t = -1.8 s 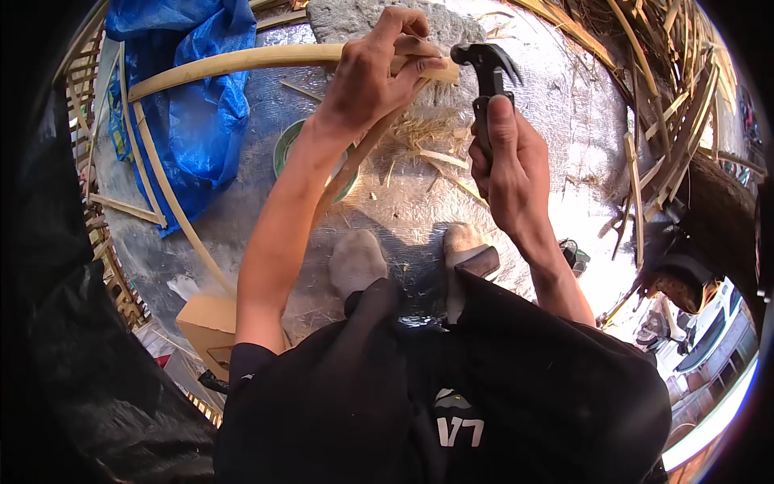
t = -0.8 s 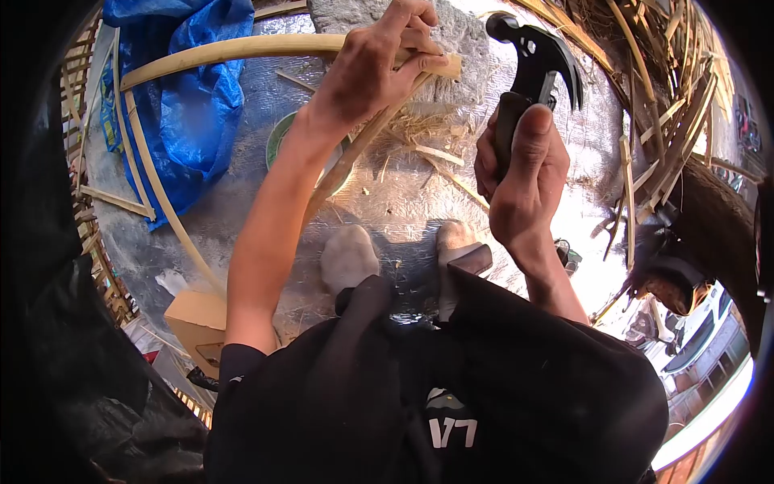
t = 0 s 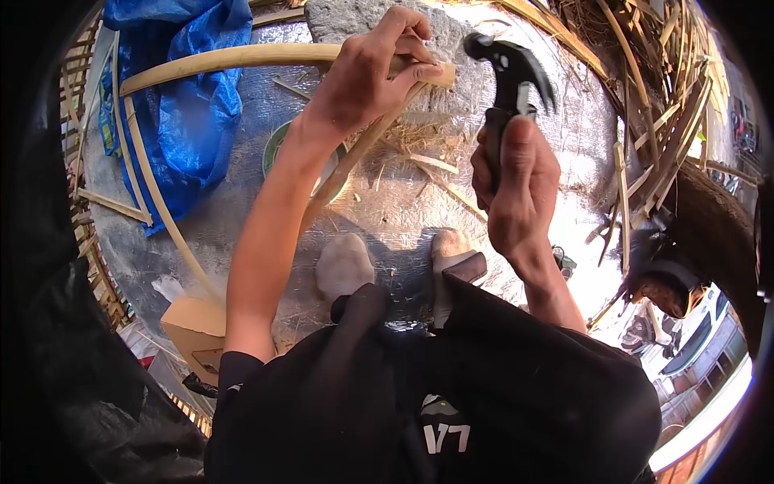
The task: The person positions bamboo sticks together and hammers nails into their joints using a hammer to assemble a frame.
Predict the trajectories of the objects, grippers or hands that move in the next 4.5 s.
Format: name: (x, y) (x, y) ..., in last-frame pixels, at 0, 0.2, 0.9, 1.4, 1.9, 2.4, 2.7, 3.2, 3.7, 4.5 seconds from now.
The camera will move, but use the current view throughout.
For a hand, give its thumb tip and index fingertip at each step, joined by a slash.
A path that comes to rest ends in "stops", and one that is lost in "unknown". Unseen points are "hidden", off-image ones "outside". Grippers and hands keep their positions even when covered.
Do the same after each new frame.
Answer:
black claw hammer: (509, 99) (529, 104) (488, 92) (536, 103) (558, 162) (465, 96) (487, 105) (538, 159) (479, 100) (467, 48)
triangular bamboo frame: (281, 53) (279, 54) (273, 54) (266, 55) (263, 55) (262, 53) (261, 52) (260, 52) (259, 52) (265, 52)
left hand: (432, 65)/(423, 31) (430, 76)/(429, 41) (410, 96)/(407, 65) (406, 102)/(406, 67) (406, 115)/(405, 80) (404, 102)/(405, 70) (402, 112)/(404, 72) (399, 112)/(400, 74) (400, 115)/(403, 70) (409, 111)/(408, 69)
right hand: (521, 115)/(479, 146) (542, 123)/(497, 157) (503, 102)/(475, 144) (557, 136)/(492, 146) (531, 158)/(482, 173) (476, 110)/(465, 145) (473, 137)/(478, 139) (498, 137)/(475, 150) (486, 131)/(463, 149) (429, 63)/(442, 60)

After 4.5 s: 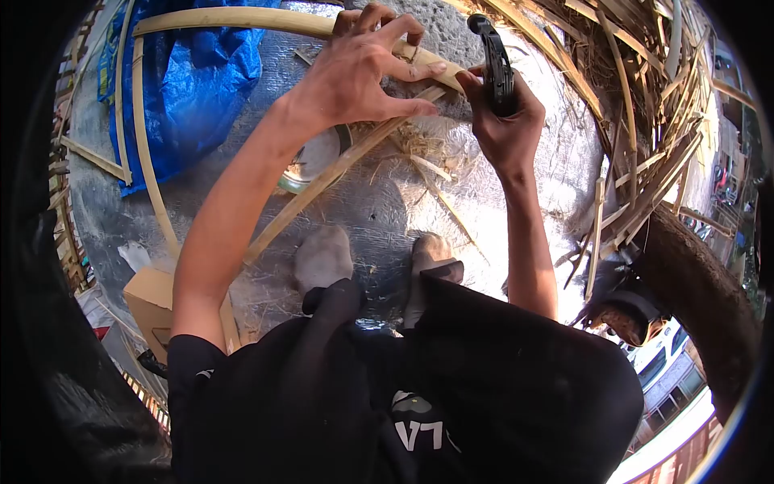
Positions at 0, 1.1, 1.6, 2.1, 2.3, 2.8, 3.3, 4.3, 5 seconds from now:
black claw hammer: (497, 70) (493, 84) (495, 75) (481, 60) (483, 43) (470, 40) (475, 41) (515, 67) (508, 61)
triangular bamboo frame: (305, 23) (305, 24) (307, 24) (308, 26) (310, 26) (310, 26) (313, 27) (339, 30) (331, 24)
left hand: (429, 115)/(438, 76) (433, 83)/(438, 63) (433, 82)/(438, 64) (429, 82)/(428, 63) (426, 77)/(427, 57) (439, 66)/(395, 5) (440, 68)/(394, 7) (446, 98)/(442, 54) (432, 63)/(416, 39)
right hand: (460, 76)/(471, 75) (492, 108)/(513, 76) (494, 101)/(508, 63) (500, 74)/(487, 43) (516, 64)/(499, 47) (510, 56)/(491, 29) (516, 60)/(512, 38) (476, 82)/(494, 79) (481, 79)/(486, 75)

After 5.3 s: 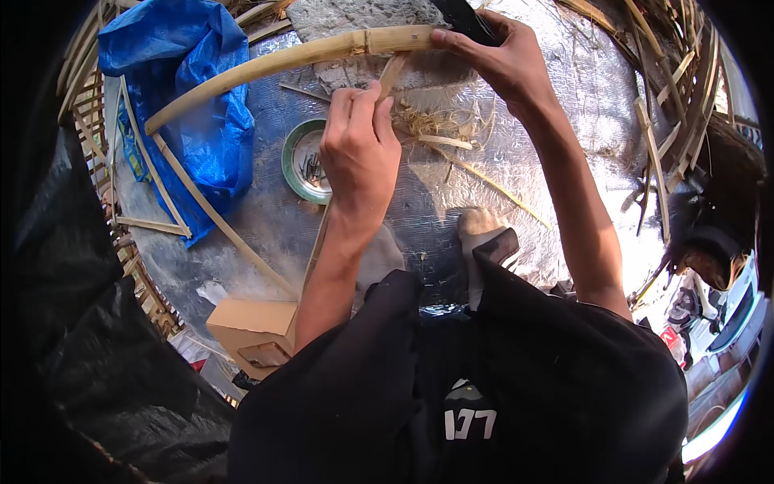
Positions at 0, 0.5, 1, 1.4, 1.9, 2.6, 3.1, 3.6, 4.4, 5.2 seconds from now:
black claw hammer: (463, 17) (468, 25) (470, 25) (464, 17) (479, 22) (459, 67) (472, 74) (528, 76) (477, 67) (473, 67)
triangular bamboo frame: (288, 58) (290, 57) (293, 59) (290, 59) (282, 61) (264, 68) stops
left hand: (384, 102)/(373, 86) (398, 106)/(390, 90) (398, 106)/(390, 90) (399, 93)/(379, 59) (417, 63)/(411, 39) (433, 79)/(408, 37) (439, 86)/(407, 33) (431, 94)/(404, 39) (387, 79)/(393, 29) (384, 68)/(397, 29)
right hand: (430, 41)/(449, 34) (438, 37)/(456, 42) (443, 38)/(460, 45) (447, 38)/(472, 39) (452, 43)/(476, 53) (474, 81)/(465, 139) (481, 93)/(478, 147) (505, 101)/(494, 150) (502, 108)/(474, 133) (482, 98)/(468, 125)

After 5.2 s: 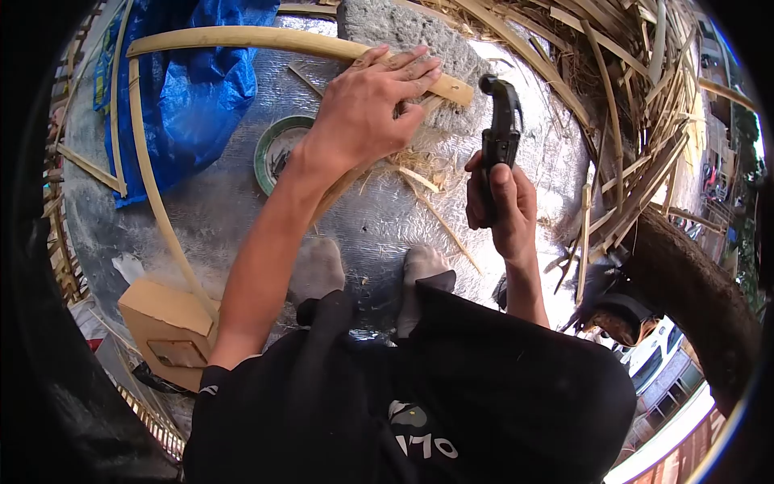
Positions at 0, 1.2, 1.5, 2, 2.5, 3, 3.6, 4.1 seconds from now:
black claw hammer: (501, 136) (558, 153) (490, 119) (504, 121) (561, 129) (559, 147) (537, 111) (498, 81)
triangular bamboo frame: (300, 41) (292, 40) (290, 37) (290, 37) (301, 39) (297, 38) (298, 37) (280, 78)
left hand: (414, 99)/(440, 71) (421, 126)/(439, 70) (424, 118)/(440, 65) (424, 119)/(439, 64) (422, 112)/(439, 54) (423, 126)/(442, 64) (381, 73)/(380, 23) (381, 107)/(359, 74)
right hand: (503, 164)/(471, 178) (499, 155)/(507, 148) (488, 141)/(491, 141) (485, 148)/(488, 149) (520, 148)/(522, 146) (505, 147)/(514, 137) (509, 122)/(500, 136) (481, 86)/(478, 116)

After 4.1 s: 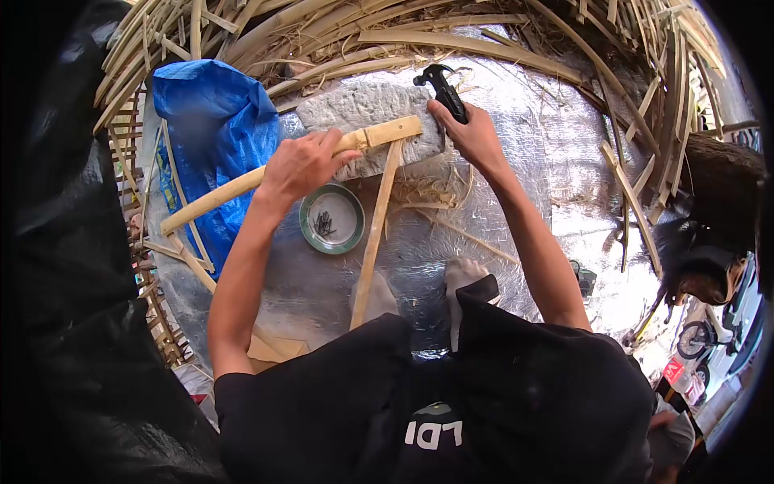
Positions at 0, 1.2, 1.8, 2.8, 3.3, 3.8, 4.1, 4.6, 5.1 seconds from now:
black claw hammer: (446, 93) (500, 139) (450, 143) (440, 151) (433, 152) (465, 127) (473, 157) (456, 197) (461, 170)
triangular bamboo frame: (281, 169) (265, 191) (295, 218) (298, 215) (291, 220) (283, 218) (290, 220) (288, 216) (293, 213)
left hand: (357, 162)/(334, 145) (330, 162)/(324, 130) (357, 178)/(352, 151) (360, 178)/(354, 151) (357, 177)/(353, 154) (350, 183)/(345, 162) stops
right hand: (430, 106)/(451, 129) (488, 150)/(490, 170) (445, 169)/(458, 177) (443, 173)/(449, 153) (441, 166)/(447, 151) (450, 152)/(463, 148) (449, 189)/(457, 173) (457, 190)/(456, 168) (457, 181)/(456, 154)

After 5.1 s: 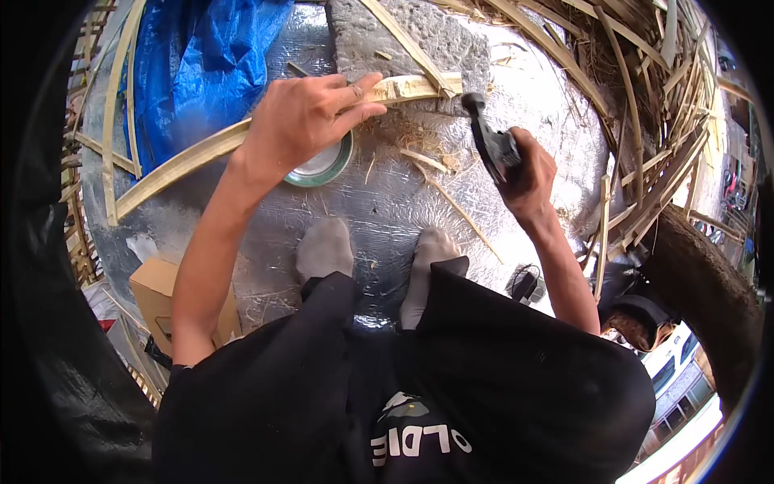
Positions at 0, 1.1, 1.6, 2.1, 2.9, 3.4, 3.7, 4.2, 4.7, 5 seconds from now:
black claw hammer: (497, 145) (510, 171) (482, 143) (493, 128) (535, 125) (530, 106) (533, 105) (501, 109) (493, 112) (504, 112)
triangular bamboo frame: (276, 121) (309, 124) (309, 122) (310, 121) (314, 119) (314, 120) (318, 119) stops
left hand: (371, 113)/(377, 79) (418, 115)/(434, 49) (418, 111)/(434, 45) (417, 109)/(436, 46) (413, 106)/(434, 42) (414, 113)/(438, 47) (415, 114)/(436, 48) (412, 113)/(434, 50) (408, 115)/(433, 51) (408, 108)/(431, 48)
right hand: (483, 153)/(504, 128) (478, 176)/(507, 152) (475, 157)/(496, 143) (483, 152)/(500, 143) (508, 138)/(499, 147) (521, 113)/(510, 153) (534, 108)/(508, 154) (516, 105)/(497, 156) (504, 108)/(496, 162) (512, 112)/(494, 164)

